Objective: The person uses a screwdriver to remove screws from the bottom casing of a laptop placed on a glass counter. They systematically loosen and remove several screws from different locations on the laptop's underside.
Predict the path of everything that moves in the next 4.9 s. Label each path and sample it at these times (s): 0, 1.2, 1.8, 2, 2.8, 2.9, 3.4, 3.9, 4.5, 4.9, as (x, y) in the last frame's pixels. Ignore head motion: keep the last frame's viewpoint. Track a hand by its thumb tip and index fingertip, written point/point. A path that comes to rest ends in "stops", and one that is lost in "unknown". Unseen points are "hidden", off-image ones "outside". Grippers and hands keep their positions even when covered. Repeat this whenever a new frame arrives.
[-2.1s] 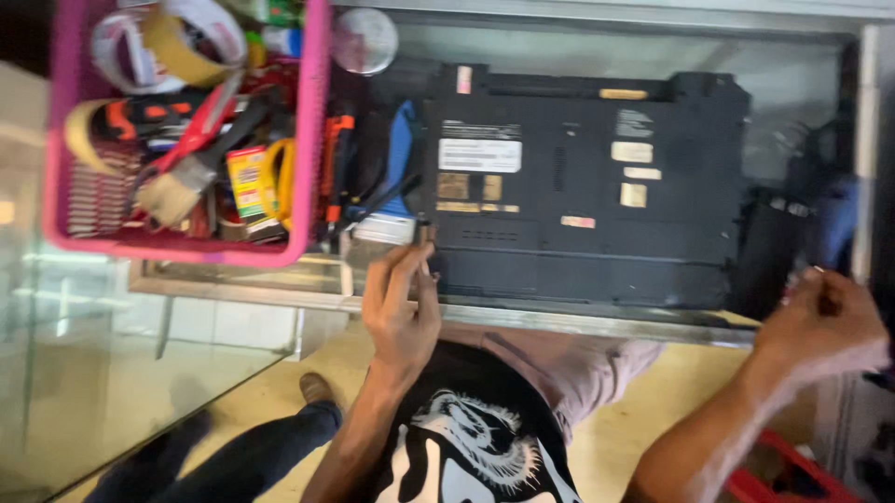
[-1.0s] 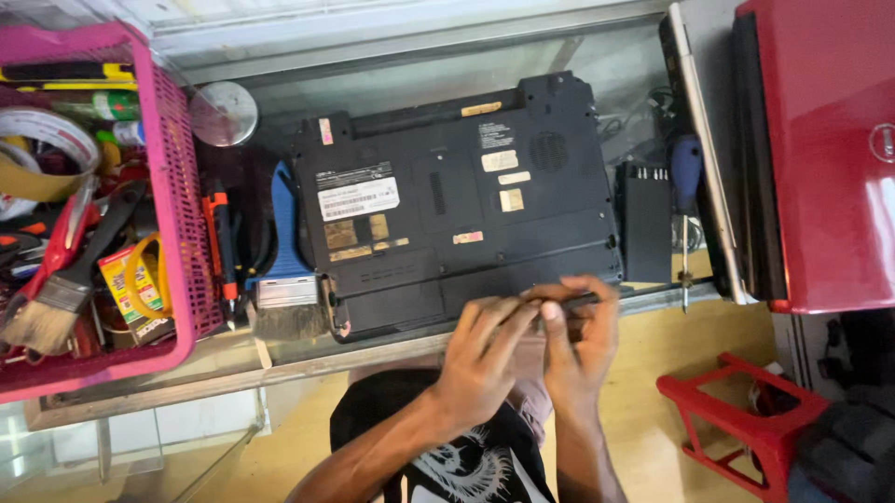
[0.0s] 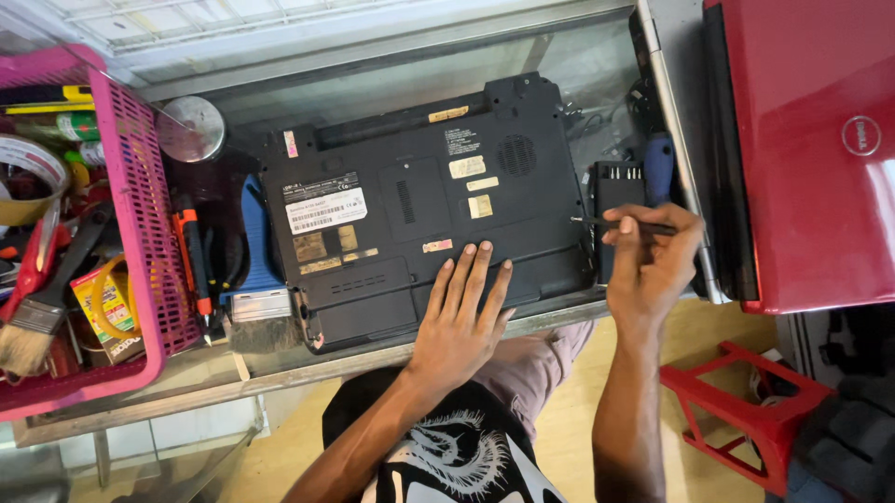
slim black precision screwdriver: (632, 225) (616, 217) (608, 260) (582, 282) (753, 355) (754, 347) (620, 138) (634, 195) hidden hidden
small silver screwdriver bit: (578, 219) (577, 221) (550, 264) (579, 277) (695, 328) hidden hidden hidden hidden hidden
left hand: (513, 305)/(511, 263) (511, 308)/(510, 263) (520, 295)/(517, 258) (523, 289)/(526, 290) (639, 270)/(670, 261) (632, 284)/(657, 262) (459, 321)/(466, 276) stops
right hand: (631, 216)/(647, 219) (605, 232)/(603, 203) (604, 264)/(604, 254) (566, 287)/(571, 275) (765, 351)/(775, 355) (785, 326)/(783, 341) (626, 132)/(631, 132) (635, 198)/(625, 191) (603, 198)/(592, 195) (588, 208)/(597, 203)

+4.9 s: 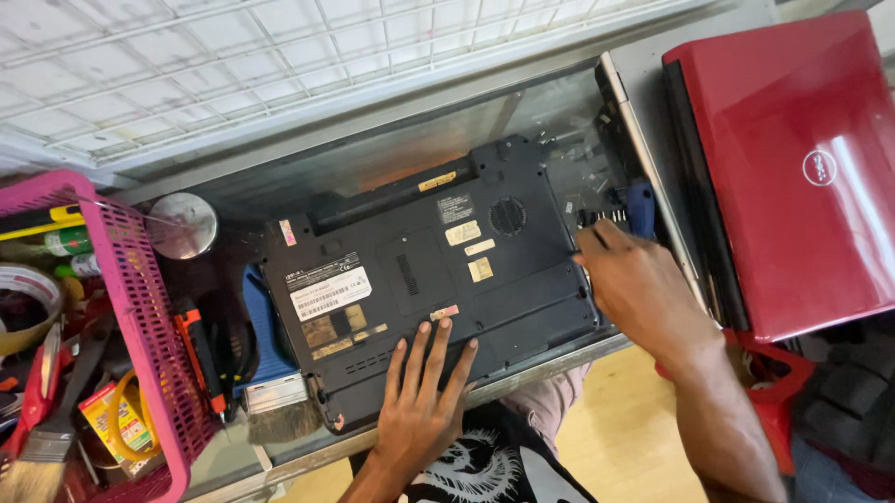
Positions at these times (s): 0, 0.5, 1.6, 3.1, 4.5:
right hand: (580, 262)/(588, 256) (600, 241)/(608, 243) (535, 167)/(579, 161) (523, 148)/(513, 143) (528, 121)/(542, 132)

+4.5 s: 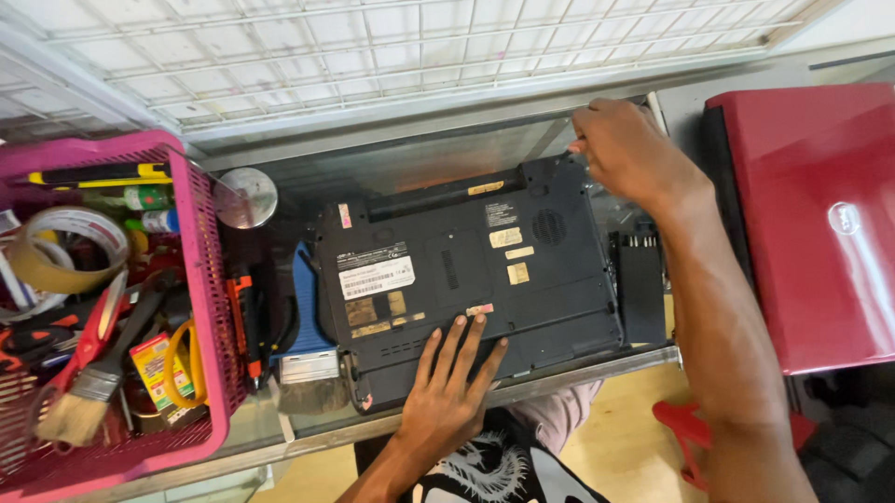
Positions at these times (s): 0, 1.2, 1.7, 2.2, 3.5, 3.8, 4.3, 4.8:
slim black precision screwdriver: hidden (555, 152) (621, 143) (391, 271) (471, 399) (478, 398) (683, 269) hidden
small silver screwdriver bit: hidden hidden hidden (409, 320) (443, 381) (445, 374) hidden hidden
left hand: (488, 377)/(505, 340) (574, 158)/(583, 146) (605, 169)/(603, 178) (396, 288)/(413, 278) (456, 394)/(459, 385) (439, 378)/(442, 370) (410, 378)/(411, 366) (424, 369)/(424, 360)
right hand: (581, 144)/(592, 155) (570, 142)/(581, 154) (645, 151)/(694, 49) (662, 253)/(688, 231) (480, 418)/(479, 396) (475, 411)/(471, 389) (669, 262)/(669, 261) (630, 274)/(664, 264)

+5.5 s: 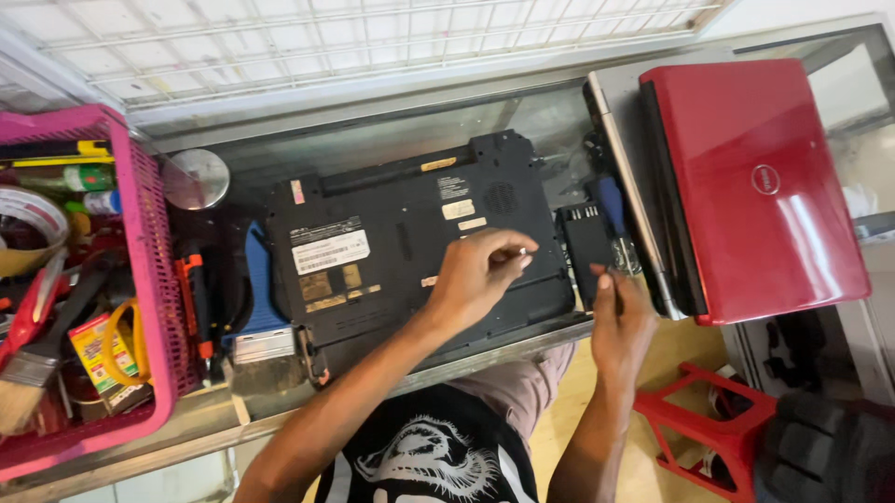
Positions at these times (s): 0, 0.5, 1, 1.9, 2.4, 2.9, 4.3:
blue-handled screwdriver: (615, 221) (615, 221) (615, 221) (615, 221) (615, 221) (615, 206) (559, 114)
small silver screwdriver bit: (523, 251) (571, 290) (553, 287) (535, 284) (571, 209) hidden hidden
left hand: (528, 260)/(536, 246) (578, 293)/(580, 279) (559, 291)/(561, 282) (529, 293)/(537, 268) (389, 343)/(398, 331) (397, 337)/(412, 325) (401, 338)/(411, 325)
right hand: (603, 276)/(596, 266) (574, 304)/(573, 298) (555, 302)/(553, 301) (545, 299)/(535, 274) (565, 221)/(568, 200) (611, 228)/(629, 213) (595, 119)/(685, 106)

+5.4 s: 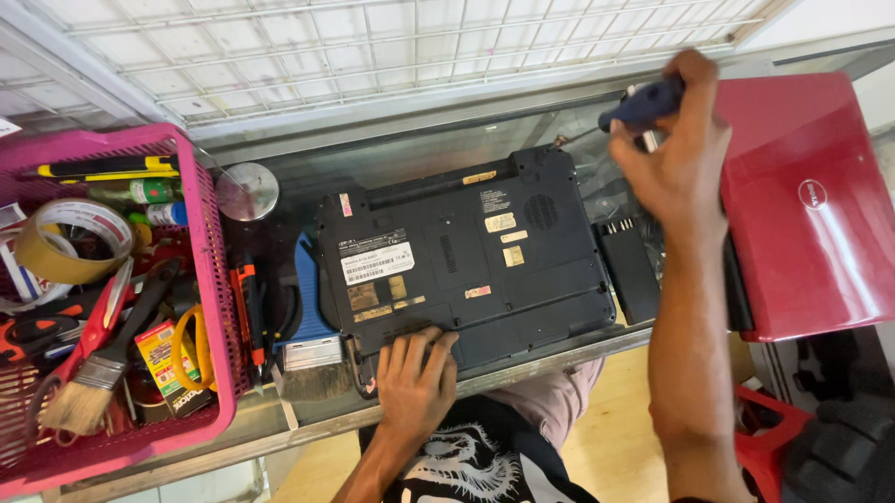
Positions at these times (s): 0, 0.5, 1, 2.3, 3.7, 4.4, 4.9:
blue-handled screwdriver: (626, 113) (598, 85) (613, 55) outside (664, 72) (670, 45) (712, 143)
left hand: (441, 350)/(454, 335) (460, 277)/(481, 267) (596, 82)/(619, 70) (616, 109)/(619, 99) (602, 114)/(597, 133) (602, 118)/(611, 129) (558, 177)/(564, 186)
right hand: (615, 121)/(667, 74) (579, 49)/(631, 52) (582, 53)/(634, 76) (591, 72)/(626, 74) (592, 76)/(631, 54) (604, 87)/(620, 77) (690, 158)/(729, 130)

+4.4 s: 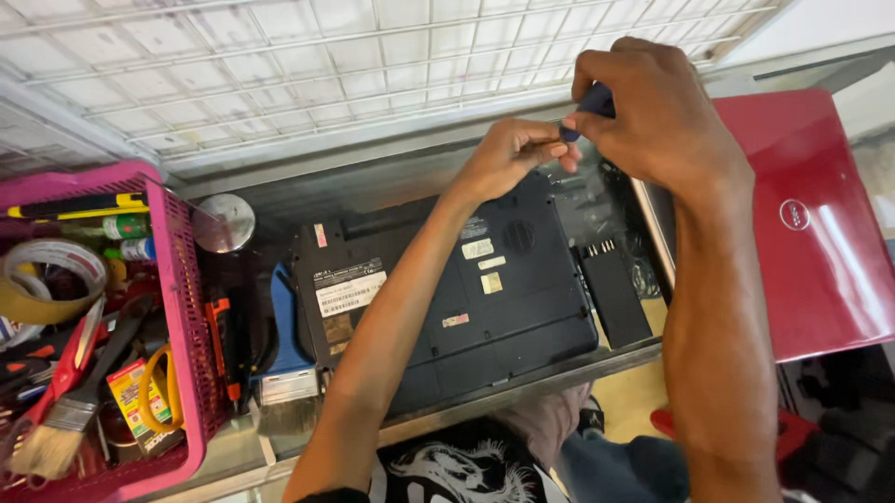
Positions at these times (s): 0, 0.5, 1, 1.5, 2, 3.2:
blue-handled screwdriver: (578, 123) (639, 186) (549, 286) (553, 357) (564, 363) (647, 350)
left hand: (570, 148)/(580, 157) (530, 205)/(535, 215) (480, 329)/(483, 338) (482, 398)/(481, 423) (502, 421)/(503, 418) (490, 383)/(475, 315)
right hand: (569, 118)/(584, 108) (656, 190)/(694, 162) (586, 268)/(606, 243) (577, 344)/(604, 312) (577, 331)/(601, 311) (682, 395)/(624, 340)

